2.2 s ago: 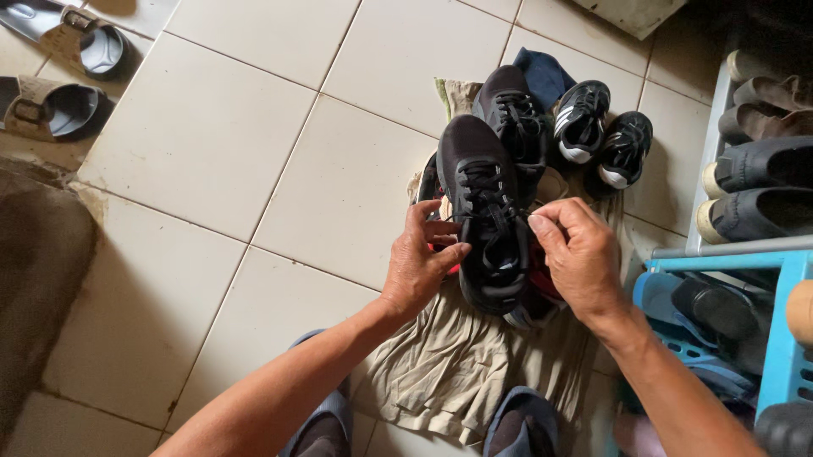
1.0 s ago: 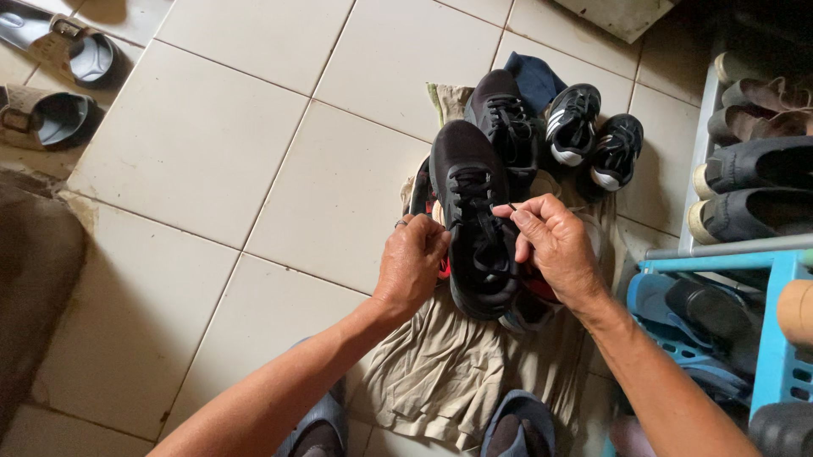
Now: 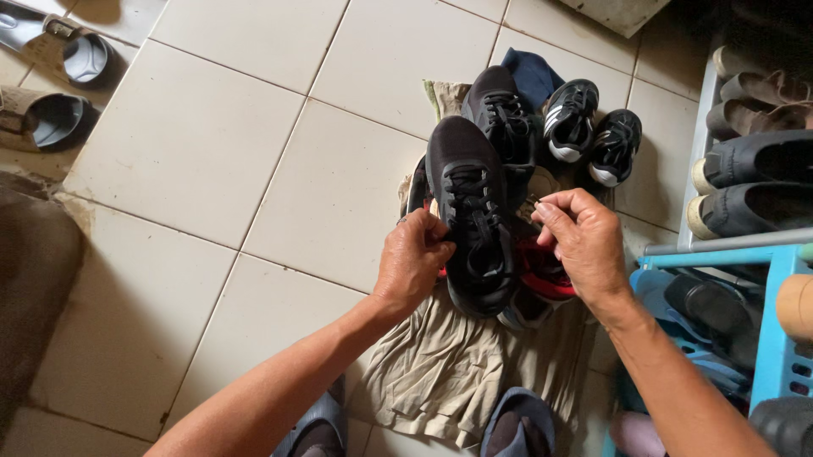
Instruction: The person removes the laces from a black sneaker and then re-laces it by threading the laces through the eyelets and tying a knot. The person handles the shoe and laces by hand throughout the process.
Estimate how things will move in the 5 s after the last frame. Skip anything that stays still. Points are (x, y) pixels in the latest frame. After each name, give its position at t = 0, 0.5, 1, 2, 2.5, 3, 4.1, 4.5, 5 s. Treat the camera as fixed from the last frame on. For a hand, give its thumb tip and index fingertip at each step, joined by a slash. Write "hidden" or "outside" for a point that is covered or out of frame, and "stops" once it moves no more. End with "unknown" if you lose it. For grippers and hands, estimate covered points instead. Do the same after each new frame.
left hand: (451, 248)/(441, 237) (447, 252)/(439, 242) (444, 255)/(436, 242) (441, 251)/(453, 214) (438, 251)/(448, 219) (442, 252)/(440, 227) (444, 246)/(444, 240) (449, 207)/(441, 192) (447, 192)/(439, 172)
right hand: (542, 209)/(539, 209) (558, 198)/(558, 190) (536, 221)/(521, 216) (516, 230)/(514, 216) (520, 232)/(516, 218) (518, 232)/(515, 218) (511, 227)/(516, 212) (482, 204)/(485, 197) (516, 181)/(508, 175)

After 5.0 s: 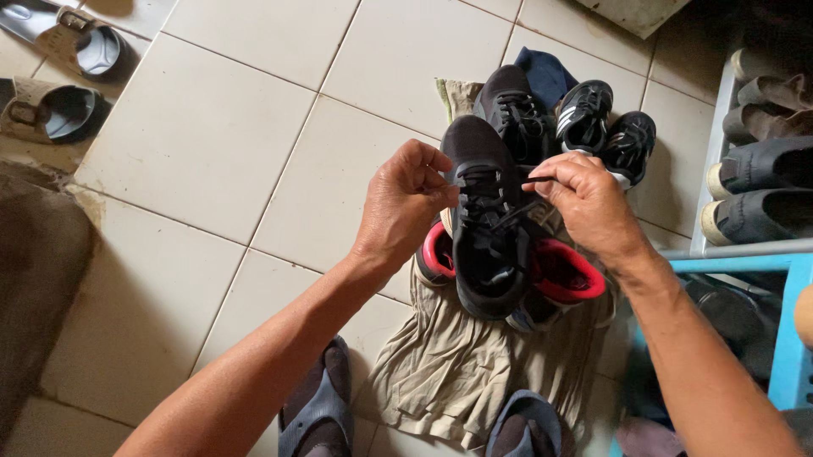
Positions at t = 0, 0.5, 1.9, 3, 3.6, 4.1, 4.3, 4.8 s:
black shoelace: (489, 201) (490, 199) (479, 188) (481, 181) (482, 189) (479, 185) (475, 198) (479, 207)
left hand: (459, 191)/(451, 170) (471, 193)/(463, 172) (455, 237)/(457, 236) (466, 227)/(468, 231) (467, 215)/(460, 219) (454, 220)/(448, 224) (387, 204)/(384, 215) (374, 237)/(368, 227)
right hand: (529, 181)/(521, 174) (516, 186)/(510, 175) (481, 221)/(488, 226) (477, 213)/(479, 217) (496, 245)/(502, 197) (462, 250)/(464, 211) (475, 251)/(479, 218) (467, 262)/(511, 175)

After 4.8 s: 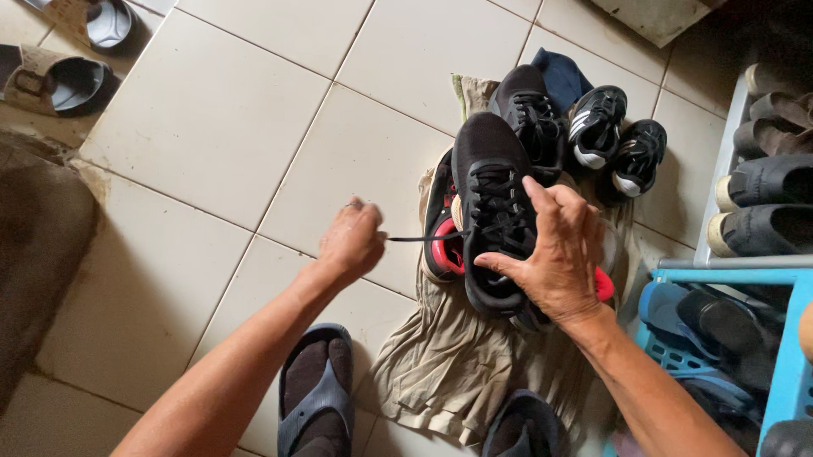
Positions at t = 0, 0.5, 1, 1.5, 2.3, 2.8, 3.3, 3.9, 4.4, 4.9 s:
black shoelace: (489, 209) (490, 206) (478, 213) (490, 204) (496, 207) (495, 209) (509, 209) stops
left hand: (382, 233)/(376, 223) (422, 233)/(421, 242) (314, 256)/(319, 267) (463, 246)/(464, 238) (463, 239)/(467, 248) (473, 258)/(461, 193) (462, 249)/(474, 206) (465, 253)/(478, 210) (466, 250)/(459, 233) (462, 233)/(451, 236)
right hand: (478, 264)/(530, 178) (511, 262)/(556, 183) (510, 261)/(549, 184) (502, 273)/(529, 206) (528, 229)/(525, 211) (528, 228)/(528, 208) (537, 235)/(539, 217) (523, 251)/(531, 221) (524, 256)/(533, 225) (523, 256)/(530, 229)

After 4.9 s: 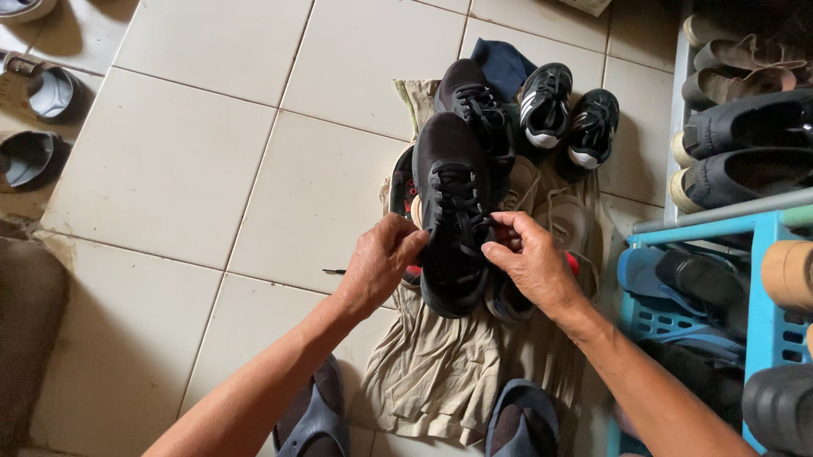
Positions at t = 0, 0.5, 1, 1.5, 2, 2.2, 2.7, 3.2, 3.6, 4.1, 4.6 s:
left hand: (420, 235)/(412, 241) (427, 252)/(408, 248) (425, 250)/(407, 255) (426, 250)/(406, 255) (426, 251)/(408, 256) (427, 251)/(409, 256) (426, 255)/(406, 256) stops
right hand: (485, 247)/(490, 219) (499, 242)/(498, 222) (481, 265)/(488, 234) (481, 225)/(483, 215) (493, 223)/(488, 205) (495, 225)/(486, 205) (495, 213)/(488, 200) (484, 225)/(485, 200) (501, 200)/(502, 176) (536, 165)/(537, 164) (467, 225)/(476, 219)

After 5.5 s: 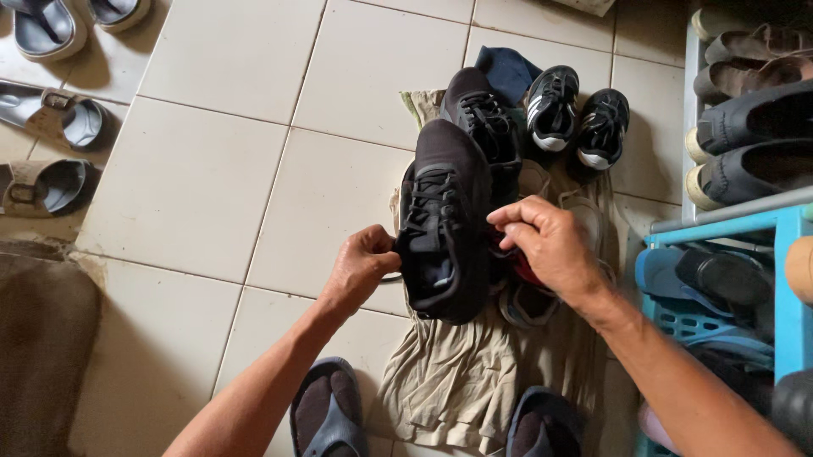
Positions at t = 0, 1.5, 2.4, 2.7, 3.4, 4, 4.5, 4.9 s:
black sneaker: (446, 220) (456, 218) (457, 217) (457, 217) (460, 210) (456, 217) stops
black shoelace: (436, 203) (455, 206) stops
left hand: (395, 259)/(388, 259) (418, 262)/(411, 260) (425, 261)/(417, 261) (426, 260)/(416, 257) (413, 247)/(415, 243) (407, 259)/(413, 239) (400, 246)/(400, 246) (422, 242)/(417, 241)
right hand: (512, 226)/(494, 220) (496, 225)/(502, 224) (499, 222)/(504, 221) (523, 180)/(515, 168) (384, 291)/(346, 274) (566, 207)/(552, 196) (555, 197)/(545, 182) (487, 204)/(485, 197)

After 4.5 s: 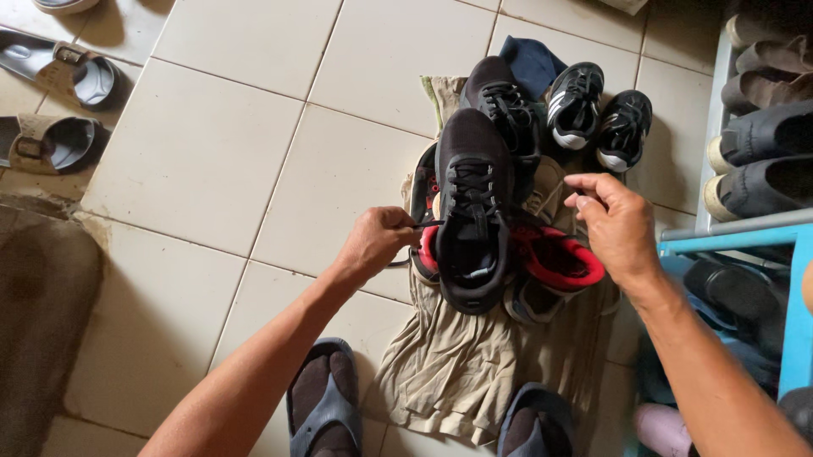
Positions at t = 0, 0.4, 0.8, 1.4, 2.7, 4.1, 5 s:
left hand: (416, 234)/(415, 235) (439, 232)/(433, 231) (444, 234)/(445, 226) (440, 234)/(448, 230) (444, 233)/(450, 228) (495, 242)/(475, 218) (451, 241)/(454, 240)
right hand: (579, 198)/(570, 182) (511, 199)/(510, 191) (467, 227)/(463, 216) (462, 225)/(464, 224) (458, 234)/(465, 236) (512, 223)/(510, 228) (477, 226)/(481, 233)

